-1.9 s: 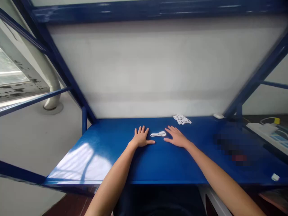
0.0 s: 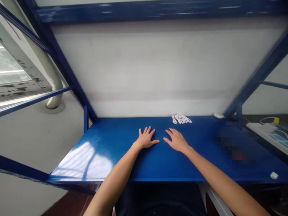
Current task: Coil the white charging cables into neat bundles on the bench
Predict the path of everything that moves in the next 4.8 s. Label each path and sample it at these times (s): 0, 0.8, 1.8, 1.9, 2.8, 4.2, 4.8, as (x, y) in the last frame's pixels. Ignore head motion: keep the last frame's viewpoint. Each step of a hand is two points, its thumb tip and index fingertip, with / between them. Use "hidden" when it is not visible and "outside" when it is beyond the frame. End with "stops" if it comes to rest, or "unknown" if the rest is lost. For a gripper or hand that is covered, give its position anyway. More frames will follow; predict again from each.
white coiled charging cable: (174, 119) (171, 119) (159, 134) (159, 134) (157, 132) stops
left hand: (160, 141)/(156, 130) (160, 141)/(156, 131) (159, 135)/(161, 135) (159, 136)/(161, 136) (158, 129)/(158, 133) (160, 130)/(159, 132) (160, 129)/(158, 130)
right hand: (164, 138)/(166, 130) (172, 123)/(173, 122) (158, 132)/(159, 134) (158, 132)/(159, 135) (160, 131)/(159, 133) (162, 131)/(160, 132) (162, 128)/(161, 130)

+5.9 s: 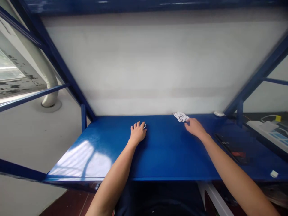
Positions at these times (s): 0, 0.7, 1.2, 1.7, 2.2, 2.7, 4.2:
white coiled charging cable: (144, 125) (128, 126) stops
white coiled charging cable: (185, 120) (159, 122) (156, 129) (159, 130) (157, 129) (157, 129) (159, 132)
left hand: (146, 129)/(145, 123) (150, 123)/(152, 123) (158, 129)/(159, 132) (160, 132)/(162, 132) (159, 129)/(158, 133) (160, 130)/(159, 133) (161, 131)/(162, 135)
right hand: (186, 123)/(187, 121) (163, 126)/(165, 124) (159, 131)/(159, 131) (160, 132)/(161, 134) (160, 130)/(160, 132) (160, 130)/(161, 133) (161, 132)/(160, 132)

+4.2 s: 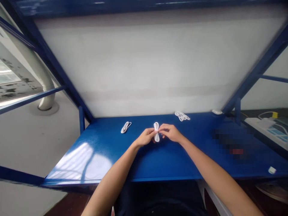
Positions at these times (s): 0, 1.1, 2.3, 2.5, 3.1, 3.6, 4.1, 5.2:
white coiled charging cable: (157, 132) (157, 131) (156, 131) (156, 130) (155, 133) (157, 142) (133, 125) (114, 121)
left hand: (159, 131)/(160, 135) (158, 130)/(160, 135) (158, 131)/(157, 134) (158, 129)/(157, 133) (158, 130)/(160, 135) (159, 142)/(158, 145) (132, 128)/(133, 130) (114, 123)/(113, 116)
right hand: (159, 132)/(158, 133) (158, 131)/(159, 132) (156, 132)/(158, 133) (158, 131)/(158, 132) (161, 129)/(159, 130) (164, 127)/(160, 128) (199, 126)/(198, 127) (188, 121)/(189, 117)

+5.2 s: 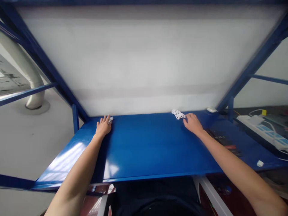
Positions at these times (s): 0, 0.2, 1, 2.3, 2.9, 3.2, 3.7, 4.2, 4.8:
white coiled charging cable: (178, 116) (177, 116) (158, 126) (155, 126) (154, 131) (154, 130) (157, 128) (157, 132) (115, 122)
left hand: (110, 122)/(109, 115) (123, 124)/(121, 116) (153, 127)/(155, 132) (155, 130)/(155, 130) (156, 129)/(157, 134) (157, 128)/(157, 131) (155, 131)/(153, 131) (155, 135)/(154, 136) (118, 125)/(116, 123)
right hand: (184, 119)/(185, 115) (176, 117)/(177, 115) (161, 123)/(161, 124) (156, 131)/(157, 132) (160, 129)/(157, 130) (159, 128)/(158, 130) (162, 127)/(159, 128) (174, 119)/(173, 120) (198, 119)/(197, 115)

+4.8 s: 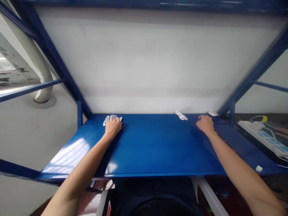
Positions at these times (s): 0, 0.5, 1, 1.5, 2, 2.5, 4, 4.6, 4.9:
white coiled charging cable: (180, 116) (179, 115) (171, 122) (158, 125) (156, 127) (154, 127) (157, 127) (156, 127) (158, 130)
left hand: (120, 123)/(118, 121) (114, 121)/(117, 116) (117, 119)/(116, 114) (156, 124)/(158, 125) (157, 127)/(158, 129) (156, 126)/(155, 128) (155, 132)/(154, 131) (158, 128)/(156, 132) (157, 134)/(155, 136)
right hand: (199, 121)/(198, 118) (179, 118)/(180, 116) (170, 124)/(173, 125) (157, 123)/(156, 126) (154, 128)/(157, 133) (157, 127)/(156, 127) (156, 131)/(156, 131) (159, 126)/(158, 128) (161, 124)/(159, 126)

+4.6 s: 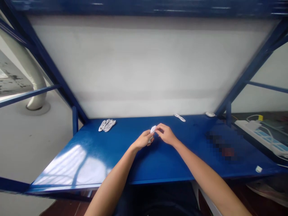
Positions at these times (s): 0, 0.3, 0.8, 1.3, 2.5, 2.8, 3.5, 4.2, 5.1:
white coiled charging cable: (152, 131) (155, 134) (128, 124) (120, 123) (116, 124) stops
white coiled charging cable: (180, 118) (180, 118) (180, 118) (180, 117) (149, 128) (151, 129) (151, 131) stops
left hand: (155, 131)/(154, 135) (155, 138)/(153, 140) (125, 128)/(127, 127) (120, 124)/(120, 119) (154, 127)/(156, 132) (155, 128)/(157, 131) (151, 130)/(154, 132) (152, 131)/(154, 136) (150, 129)/(154, 132)
right hand: (156, 130)/(155, 132) (158, 127)/(157, 129) (201, 122)/(199, 121) (180, 122)/(181, 117) (154, 132)/(152, 130) (156, 131)/(156, 130) (157, 130)/(155, 132) (156, 134)/(153, 132) (156, 131)/(153, 132)

